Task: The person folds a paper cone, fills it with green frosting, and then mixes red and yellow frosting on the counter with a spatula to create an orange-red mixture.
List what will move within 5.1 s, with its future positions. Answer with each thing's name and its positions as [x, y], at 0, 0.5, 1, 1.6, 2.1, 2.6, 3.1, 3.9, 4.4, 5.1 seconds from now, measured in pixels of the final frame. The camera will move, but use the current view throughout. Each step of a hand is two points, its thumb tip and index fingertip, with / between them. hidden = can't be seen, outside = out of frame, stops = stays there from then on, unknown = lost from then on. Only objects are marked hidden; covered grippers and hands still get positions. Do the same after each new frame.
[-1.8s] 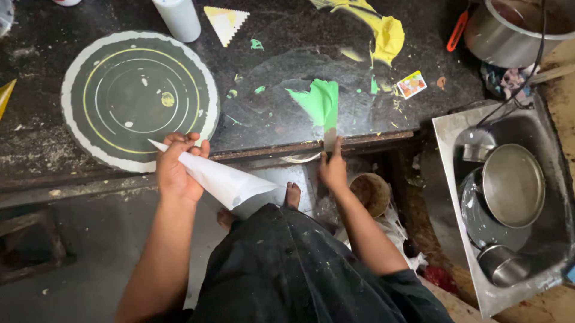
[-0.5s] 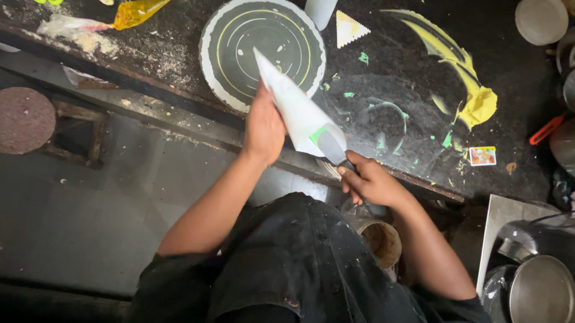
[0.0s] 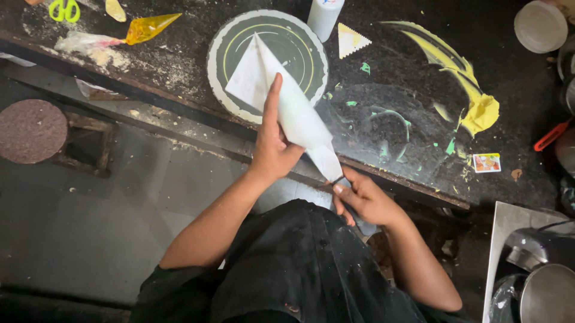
white paper piping cone: [283, 99] [280, 94] [268, 84] [321, 115] [343, 100] [342, 131] [334, 129] [340, 128] [323, 155] [319, 173]
black-handled metal spatula: [332, 172] [349, 187] [398, 141] [355, 104] stops
left hand: [306, 137]/[275, 77] [295, 126]/[281, 73] [276, 107]/[255, 53] [310, 149]/[294, 106] [311, 142]/[292, 89] [331, 166]/[354, 138] [321, 160]/[356, 133] [339, 152]/[345, 77] [338, 160]/[349, 91] [333, 182]/[343, 182]
right hand: [336, 187]/[327, 184] [354, 214]/[354, 214] [393, 176]/[401, 149] [341, 136]/[342, 127] [386, 103]/[384, 104] [395, 93]/[382, 92] [363, 102]/[378, 72] [354, 129]/[354, 108] [355, 142]/[342, 131] [355, 181]/[347, 171]

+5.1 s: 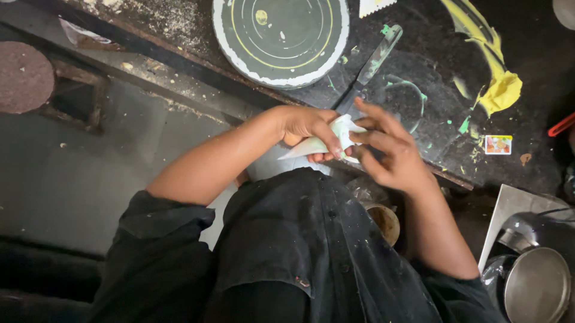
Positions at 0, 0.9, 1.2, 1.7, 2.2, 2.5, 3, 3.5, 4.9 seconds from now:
white paper piping cone: [325, 140] [326, 158] [338, 144] [371, 85] [355, 119] [335, 137] [332, 142] [331, 103] [420, 41]
black-handled metal spatula: [368, 70] [368, 70] [368, 70] [368, 70] [368, 70] [368, 70] [368, 70] [368, 70] [413, 137]
round cake turntable: [280, 27] [280, 27] [280, 27] [280, 27] [280, 27] [280, 27] [280, 27] [280, 27] [370, 50]
left hand: [340, 151]/[349, 152] [359, 163]/[381, 140] [363, 142]/[383, 122] [369, 87]/[380, 72] [354, 146]/[353, 132] [350, 148]/[345, 144] [350, 140]/[348, 142] [332, 81]/[340, 88] [355, 110]/[361, 92]
right hand: [364, 152]/[358, 140] [367, 147]/[382, 127] [379, 117]/[396, 101] [352, 108]/[374, 68] [360, 132]/[357, 118] [355, 133]/[347, 126] [353, 129]/[340, 122] [352, 105]/[355, 89] [369, 173]/[383, 155]

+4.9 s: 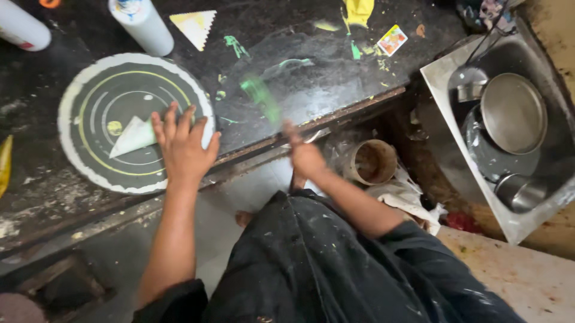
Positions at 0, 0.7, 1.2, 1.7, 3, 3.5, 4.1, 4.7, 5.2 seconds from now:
black-handled metal spatula: [274, 115] [230, 111] [214, 135] [202, 153] [459, 251] [391, 315] [374, 180] [233, 120] hidden
round cake turntable: [135, 123] [83, 125] stops
left hand: [217, 135]/[206, 120] [177, 150]/[166, 120] [157, 133]/[139, 99] [161, 124]/[129, 94] [184, 135]/[165, 108] [346, 186]/[360, 164] [246, 180]/[235, 152] [236, 185]/[214, 154] [116, 211]/[87, 202]
right hand: [297, 148]/[293, 125] [284, 145]/[272, 138] [278, 153]/[265, 131] [258, 174]/[241, 155] [422, 273]/[413, 246] [368, 321]/[366, 318] [354, 203]/[361, 176] [307, 135]/[307, 108] [178, 189]/[155, 175]

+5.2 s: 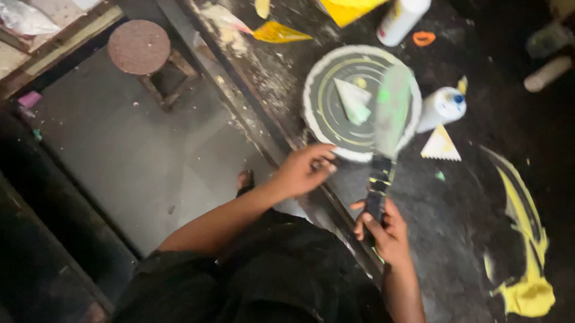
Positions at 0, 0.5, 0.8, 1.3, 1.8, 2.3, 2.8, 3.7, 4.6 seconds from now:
black-handled metal spatula: [386, 144] [263, 49] [255, 3] outside outside outside outside outside outside
left hand: [332, 170]/[334, 147] [233, 63]/[231, 48] [224, 16]/[220, 2] outside outside outside outside outside outside
right hand: [365, 215]/[369, 192] [260, 95]/[259, 86] [246, 43]/[247, 38] outside outside outside outside outside outside

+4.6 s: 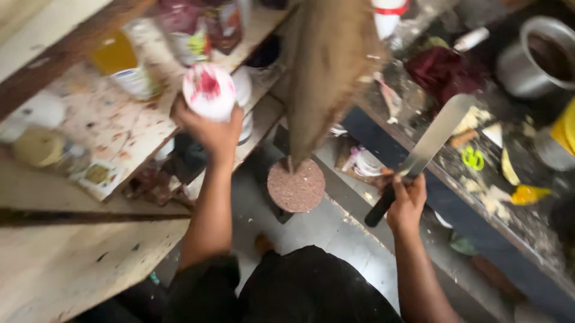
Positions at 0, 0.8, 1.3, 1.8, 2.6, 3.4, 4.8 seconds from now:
black-handled metal spatula: [422, 154] outside outside outside outside outside outside
white bottle with red nozzle: [210, 93] outside outside outside outside outside outside
left hand: [233, 105]/[184, 95] outside outside outside outside outside outside
right hand: [397, 175]/[402, 167] outside outside outside outside outside outside

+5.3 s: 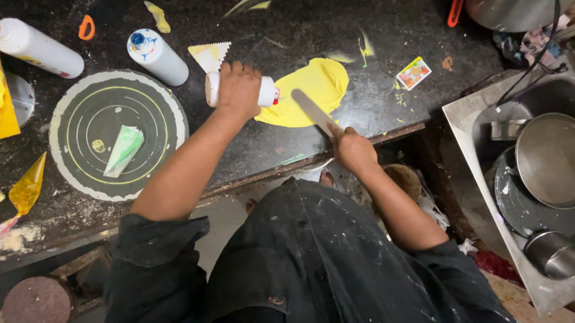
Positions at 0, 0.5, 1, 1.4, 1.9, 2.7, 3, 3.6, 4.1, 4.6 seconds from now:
black-handled metal spatula: [320, 117] [320, 111] [321, 106] [325, 107] [328, 109] [311, 114] [314, 100] [299, 132] [334, 115] [335, 116]
white bottle with red nozzle: [241, 91] [242, 90] [244, 90] [249, 90] [252, 90] [250, 86] [252, 85] [253, 87] [268, 65] [258, 18]
left hand: [247, 100]/[250, 81] [250, 100]/[252, 81] [252, 101]/[254, 80] [255, 99]/[258, 79] [258, 101]/[261, 79] [263, 98]/[261, 75] [263, 98]/[262, 75] [265, 103]/[264, 76] [274, 85]/[264, 56] [276, 36]/[245, 11]
right hand: [334, 140]/[331, 124] [330, 133]/[328, 119] [327, 123]/[327, 112] [335, 127]/[332, 115] [343, 132]/[336, 114] [328, 133]/[325, 121] [319, 116]/[314, 103] [314, 152]/[302, 136] [347, 141]/[346, 126] [342, 145]/[337, 122]

